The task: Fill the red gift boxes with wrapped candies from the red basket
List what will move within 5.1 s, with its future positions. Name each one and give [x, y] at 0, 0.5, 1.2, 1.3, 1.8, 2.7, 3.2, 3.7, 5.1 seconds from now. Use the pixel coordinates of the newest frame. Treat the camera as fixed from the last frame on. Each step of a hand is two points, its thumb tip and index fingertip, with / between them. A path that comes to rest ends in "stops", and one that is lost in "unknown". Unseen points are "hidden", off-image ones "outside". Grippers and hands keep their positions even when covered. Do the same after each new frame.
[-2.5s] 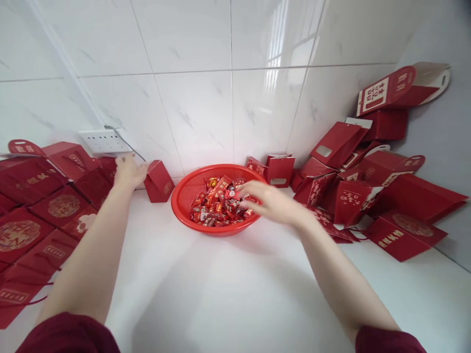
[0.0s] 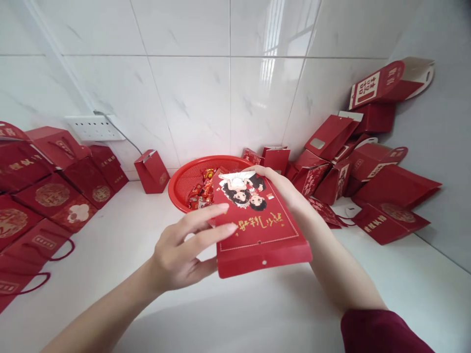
red gift box with cartoon wedding couple: [256, 222] [224, 239] [227, 245] [227, 245] [229, 246] [227, 250] [216, 255] [220, 254] [226, 249]
left hand: [226, 251]/[235, 234] [209, 214]/[204, 238] [218, 217]/[213, 219] [218, 219]/[220, 216] [215, 225]/[229, 231] [197, 233]/[226, 225] [205, 241]/[235, 230] [217, 259]/[236, 228] [221, 251]/[239, 218]
right hand: [257, 169]/[240, 176] [255, 203]/[249, 206] [239, 218]/[241, 225] [240, 218]/[241, 226] [232, 217]/[234, 220] [255, 225]/[243, 232] [223, 212]/[219, 212] [217, 213]/[206, 210] [232, 198]/[219, 202]

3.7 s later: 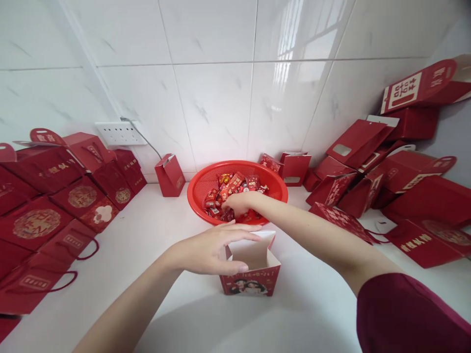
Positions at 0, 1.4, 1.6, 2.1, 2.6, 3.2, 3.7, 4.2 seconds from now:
left hand: [248, 274]/[266, 241] [251, 265]/[268, 229] [251, 262]/[268, 230] [252, 260]/[268, 229] [252, 261]/[268, 231] [250, 261]/[266, 236] stops
right hand: [237, 219]/[225, 216] [264, 208]/[247, 211] [262, 207]/[249, 209] [262, 203]/[252, 208] [249, 222]/[242, 227] [231, 194]/[229, 190] [241, 200]/[237, 199] unknown

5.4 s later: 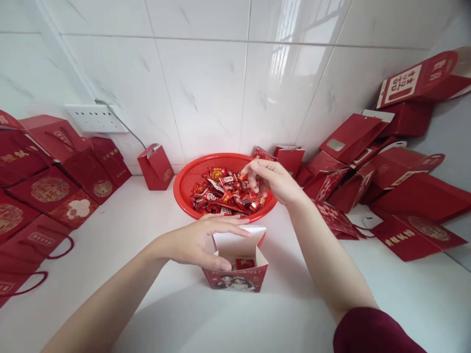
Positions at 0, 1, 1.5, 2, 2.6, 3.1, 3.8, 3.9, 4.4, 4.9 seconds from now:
red gift box with cartoon wedding couple: [237, 265] [240, 269] [237, 261] [233, 261] hidden hidden [173, 167] stops
left hand: [235, 274]/[251, 234] [241, 271]/[251, 247] [224, 246]/[233, 208] [225, 244]/[217, 257] unknown
right hand: [252, 162]/[246, 174] [258, 276]/[242, 277] [253, 249]/[233, 221] [246, 244]/[249, 241] [237, 252]/[231, 247] [274, 217]/[269, 216] [316, 194]/[307, 186] [323, 188]/[315, 181] [370, 178]/[372, 181] [271, 153]/[262, 158]

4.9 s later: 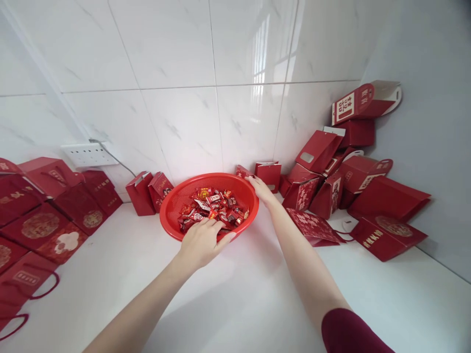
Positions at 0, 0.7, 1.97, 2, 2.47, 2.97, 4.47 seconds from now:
red floral gift box with Chinese characters: [244, 174] [273, 276] [220, 286] [222, 288] [226, 313] [225, 289] [210, 266]
left hand: [232, 232]/[225, 230] [202, 217]/[206, 217] [211, 287]/[205, 299] [211, 291]/[204, 301] outside/[199, 332] [213, 305]/[206, 289] [207, 266]/[202, 249]
right hand: [248, 174]/[243, 178] [265, 214]/[254, 216] [234, 260]/[212, 268] [234, 258]/[212, 268] [232, 290]/[207, 295] [230, 269]/[246, 283] [222, 191]/[218, 187]

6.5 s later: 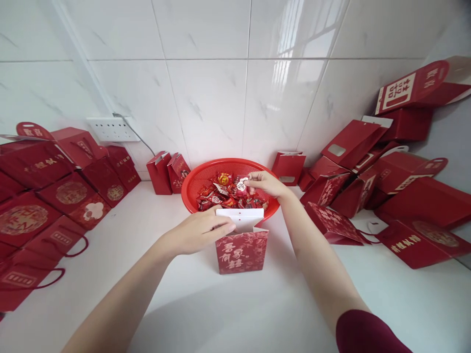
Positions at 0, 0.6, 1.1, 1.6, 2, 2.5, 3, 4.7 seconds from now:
red floral gift box with Chinese characters: [241, 245] [241, 247] [241, 247] [246, 249] [249, 252] [241, 247] [241, 247] hidden
dark red candy packet with white label: [242, 184] [228, 187] [232, 194] [275, 190] [253, 234] hidden hidden hidden
left hand: [233, 225]/[224, 241] [224, 200]/[226, 202] [226, 206]/[227, 206] [238, 261]/[246, 232] [240, 270]/[250, 233] [214, 183]/[214, 183] [216, 194]/[213, 194] unknown
right hand: [243, 183]/[249, 187] [231, 189]/[235, 194] [236, 197]/[250, 207] [281, 198]/[290, 205] [262, 234]/[273, 235] [274, 192]/[273, 197] [243, 206]/[248, 212] [245, 288]/[237, 286]

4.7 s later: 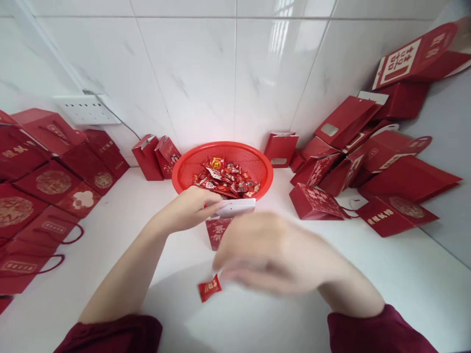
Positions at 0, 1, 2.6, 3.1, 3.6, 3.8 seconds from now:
red floral gift box with Chinese characters: hidden [231, 226] hidden [141, 179] stops
small red candy with gold print: [210, 287] [232, 207] hidden hidden hidden hidden
right hand: [227, 268]/[221, 266] [248, 206]/[240, 214] [273, 198]/[266, 201] [295, 190]/[289, 188] [341, 175]/[336, 179] [371, 172]/[365, 178]

